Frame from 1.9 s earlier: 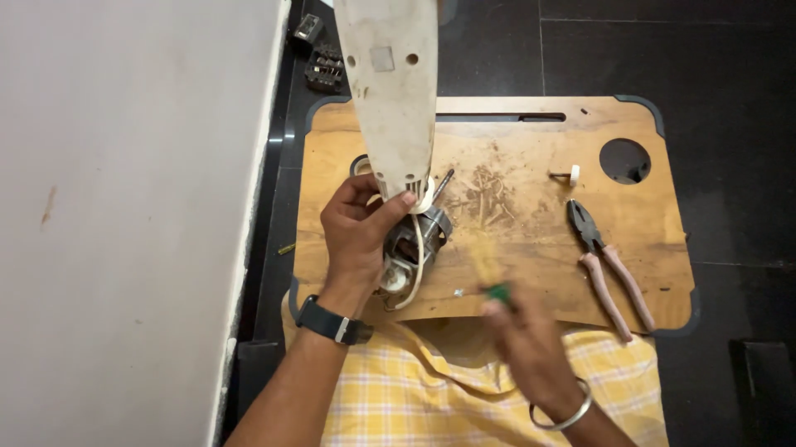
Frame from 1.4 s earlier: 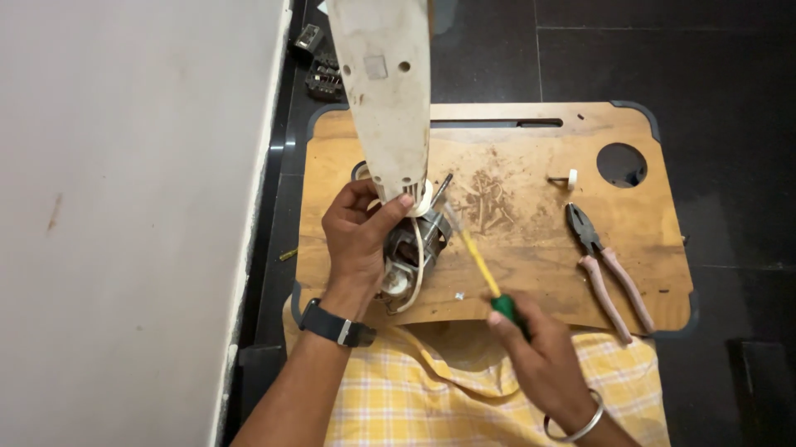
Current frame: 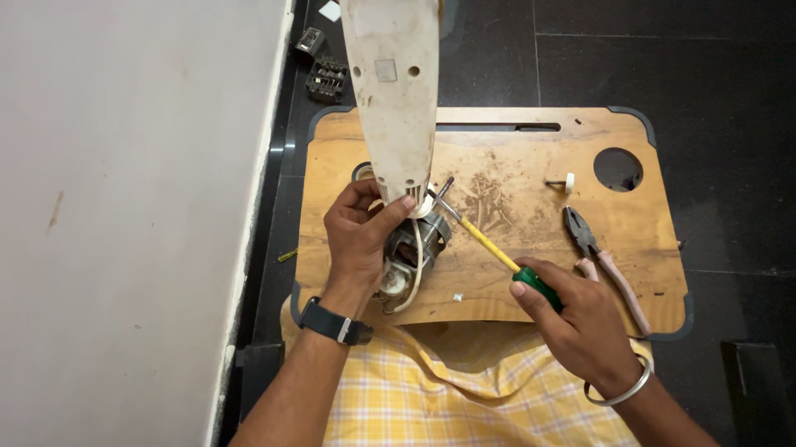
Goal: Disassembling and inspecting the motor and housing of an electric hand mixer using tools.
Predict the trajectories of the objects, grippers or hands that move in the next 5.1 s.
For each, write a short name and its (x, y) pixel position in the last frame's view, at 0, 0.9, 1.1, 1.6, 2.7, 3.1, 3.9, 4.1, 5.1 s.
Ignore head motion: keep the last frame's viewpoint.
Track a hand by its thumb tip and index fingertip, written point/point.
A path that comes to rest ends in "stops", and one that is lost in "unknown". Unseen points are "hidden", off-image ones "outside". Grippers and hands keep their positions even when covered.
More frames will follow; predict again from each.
screwdriver with green handle and yellow shaft: (504, 258) (532, 198) (530, 198) (513, 214) (504, 165) (533, 217) (544, 221) (532, 222) (527, 163)
long white plastic housing: (396, 84) (396, 78) (388, 78) (371, 70) (464, 78) (606, 80) (602, 113) (602, 80) (378, 26)
metal electric motor with white gearbox: (415, 248) (416, 245) (415, 244) (414, 241) (424, 249) (432, 262) (454, 258) (444, 271) (431, 221)
left hand: (407, 202)/(393, 183) (410, 198)/(396, 181) (405, 201)/(391, 183) (397, 196)/(383, 181) (439, 214)/(400, 192) (520, 231)/(493, 183) (524, 220)/(511, 182) (496, 210)/(492, 176) (386, 147)/(413, 129)
right hand: (516, 287)/(520, 268) (601, 180)/(573, 198) (590, 179)/(568, 200) (545, 225)/(547, 214) (459, 214)/(462, 182) (561, 188)/(525, 170) (587, 174)/(532, 171) (567, 183)/(517, 178) (569, 177)/(549, 164)

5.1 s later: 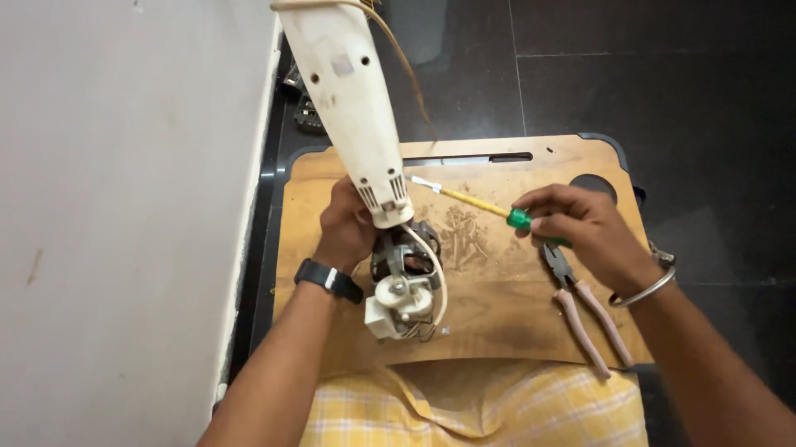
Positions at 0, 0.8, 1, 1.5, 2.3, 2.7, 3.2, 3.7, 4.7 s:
screwdriver with green handle and yellow shaft: (495, 210) (510, 213) (511, 213) (517, 210) (512, 224) (512, 218) (512, 221) (509, 213) (505, 217)
long white plastic housing: (348, 87) (360, 104) (363, 106) (371, 109) (364, 111) (364, 105) (367, 109) stops
left hand: (359, 196)/(385, 178) (359, 186)/(404, 184) (362, 189)/(405, 187) (371, 201)/(386, 169) (361, 220)/(361, 215) (366, 219)/(368, 212) (388, 227)/(377, 210) (394, 224)/(381, 208) (395, 217)/(380, 204)
right hand: (535, 223)/(516, 210) (546, 230)/(537, 207) (548, 231)/(537, 208) (554, 227)/(546, 203) (555, 236)/(541, 214) (553, 230)/(541, 209) (547, 239)/(539, 218) (539, 226)/(535, 207) (540, 226)/(537, 215)

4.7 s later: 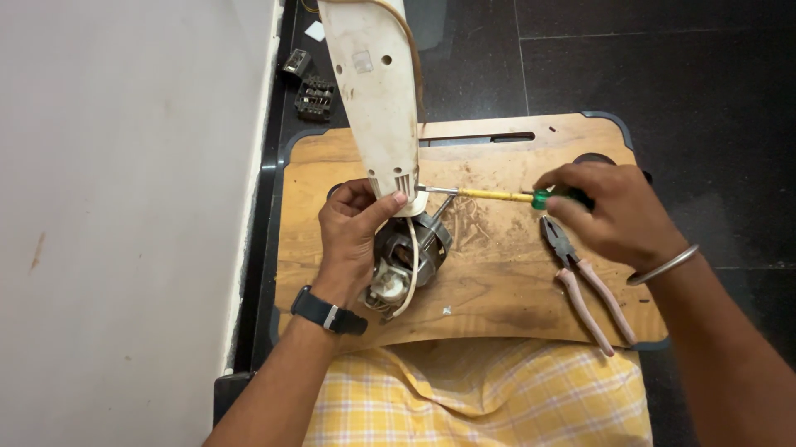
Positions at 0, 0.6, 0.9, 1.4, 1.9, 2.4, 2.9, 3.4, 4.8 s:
screwdriver with green handle and yellow shaft: (512, 196) (510, 200) (515, 189) (512, 188) (521, 166) (489, 262) (473, 248) (418, 124) (469, 142)
long white plastic housing: (374, 82) (374, 82) (371, 82) (375, 80) (383, 82) (364, 88) (362, 92) (348, 86) (407, 84)
metal electric motor with white gearbox: (408, 256) (408, 255) (407, 254) (410, 255) (413, 255) (413, 253) (411, 257) (406, 264) (448, 266)
left hand: (400, 197)/(384, 184) (399, 197)/(385, 183) (398, 197)/(384, 183) (400, 197)/(386, 184) (404, 196)/(372, 179) (400, 177)/(396, 162) (338, 161)/(390, 153) (334, 156)/(375, 145) (432, 154)/(385, 111)
right hand: (548, 204)/(545, 193) (532, 234)/(547, 220) (542, 205)/(546, 185) (535, 202)/(543, 190) (526, 202)/(533, 198) (493, 293)/(475, 281) (478, 265)/(461, 261) (370, 188)/(397, 141) (424, 199)/(447, 154)

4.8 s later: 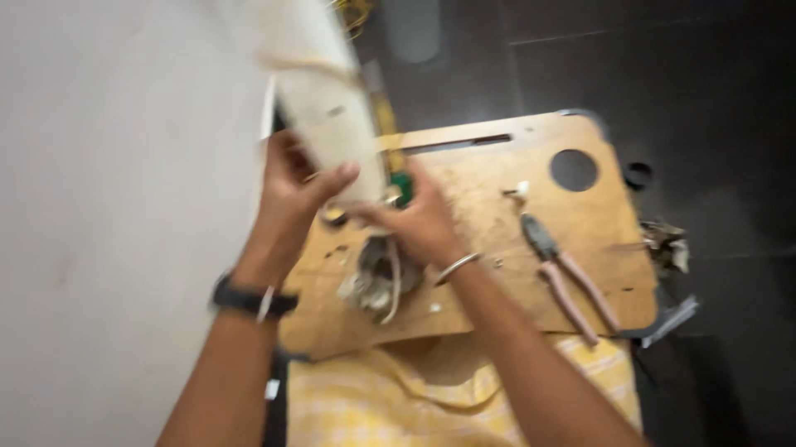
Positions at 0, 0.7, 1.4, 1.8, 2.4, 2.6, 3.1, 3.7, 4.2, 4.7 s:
screwdriver with green handle and yellow shaft: (393, 151) (405, 277) (405, 322) (441, 321) (429, 264) (429, 263) (424, 278) (514, 287) (467, 222) (318, 307)
long white plastic housing: (323, 106) (265, 114) (305, 115) (342, 94) (356, 70) (355, 72) (361, 73) (318, 82) (295, 108) (303, 117)
metal electric motor with white gearbox: (384, 269) (361, 257) (377, 266) (426, 247) (436, 225) (431, 228) (430, 231) (400, 246) (358, 260) (353, 261)
metal bolt: hidden hidden hidden hidden hidden hidden hidden (394, 180) (363, 210) (362, 216)
left hand: (349, 168)/(312, 131) (327, 150)/(312, 141) (371, 193)/(369, 158) (429, 144)/(396, 129) (426, 107)/(398, 100) (426, 112)/(399, 103) (422, 133)/(404, 115) (357, 145)/(377, 120) (307, 197)/(349, 149) (314, 201)/(340, 155)
right hand: (353, 209)/(377, 164) (436, 305)/(435, 285) (441, 345)/(441, 324) (466, 337)/(471, 316) (453, 267)/(447, 249) (454, 266)/(444, 254) (454, 256)/(432, 255) (521, 290)/(528, 269) (473, 240)/(488, 226) (367, 221)/(362, 209)

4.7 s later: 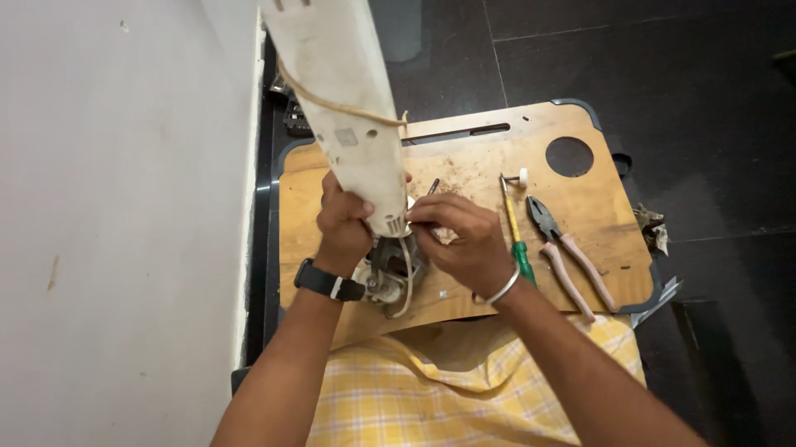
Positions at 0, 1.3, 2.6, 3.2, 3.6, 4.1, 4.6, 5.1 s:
long white plastic housing: (348, 122) (378, 121) (399, 103) (385, 106) (391, 106) stops
metal bolt: (409, 221) (422, 214) (466, 208) hidden hidden hidden hidden hidden
left hand: (357, 206)/(381, 161) (381, 188)/(393, 152) (399, 164)/(411, 156) (387, 157)/(402, 153) (391, 160)/(403, 155) stops
right hand: (413, 226)/(410, 214) (441, 209)/(437, 202) (478, 206)/(476, 212) (508, 252)/(509, 245) (508, 257)/(503, 246) (506, 262)/(501, 245) (498, 265)/(499, 247) (494, 238)/(510, 239)

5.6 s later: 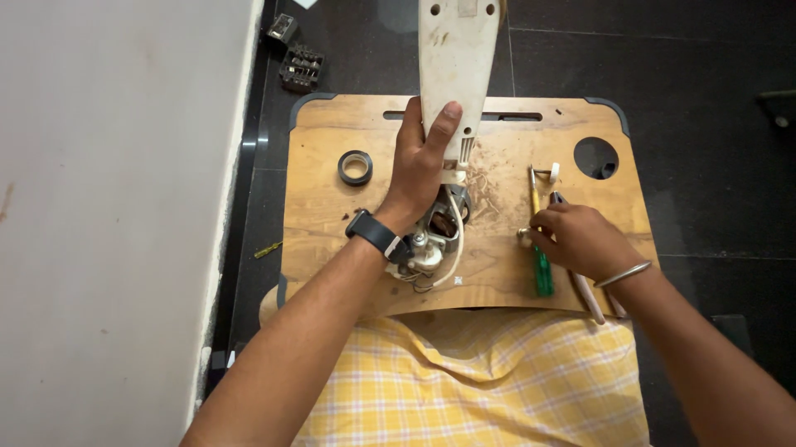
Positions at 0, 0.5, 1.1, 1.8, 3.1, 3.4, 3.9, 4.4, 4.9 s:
long white plastic housing: (456, 52) (455, 55) (451, 54) (531, 79) (526, 134) (527, 138) (541, 132) (540, 147) (546, 126)
metal electric motor with white gearbox: (437, 228) (434, 228) (432, 227) (438, 252) (447, 253) stops
metal bolt: (529, 235) (528, 229) (592, 202) hidden hidden hidden hidden hidden hidden
small metal nut: (522, 233) (523, 229) (582, 197) hidden hidden hidden hidden hidden hidden
left hand: (453, 109)/(454, 104) (450, 107)/(453, 100) (448, 108)/(451, 104) (509, 225)/(493, 149) (486, 237)/(491, 202) (488, 245)/(495, 205) (494, 245)/(507, 209) (502, 233)/(496, 204) (499, 238)/(500, 204)
right hand: (531, 237)/(532, 227) (526, 224)/(548, 233) (604, 201)/(611, 222) (509, 63)/(530, 46) (538, 91)/(503, 111) (534, 97)/(498, 110) (563, 94)/(510, 103) (547, 104)/(517, 117) (566, 88)/(518, 103)

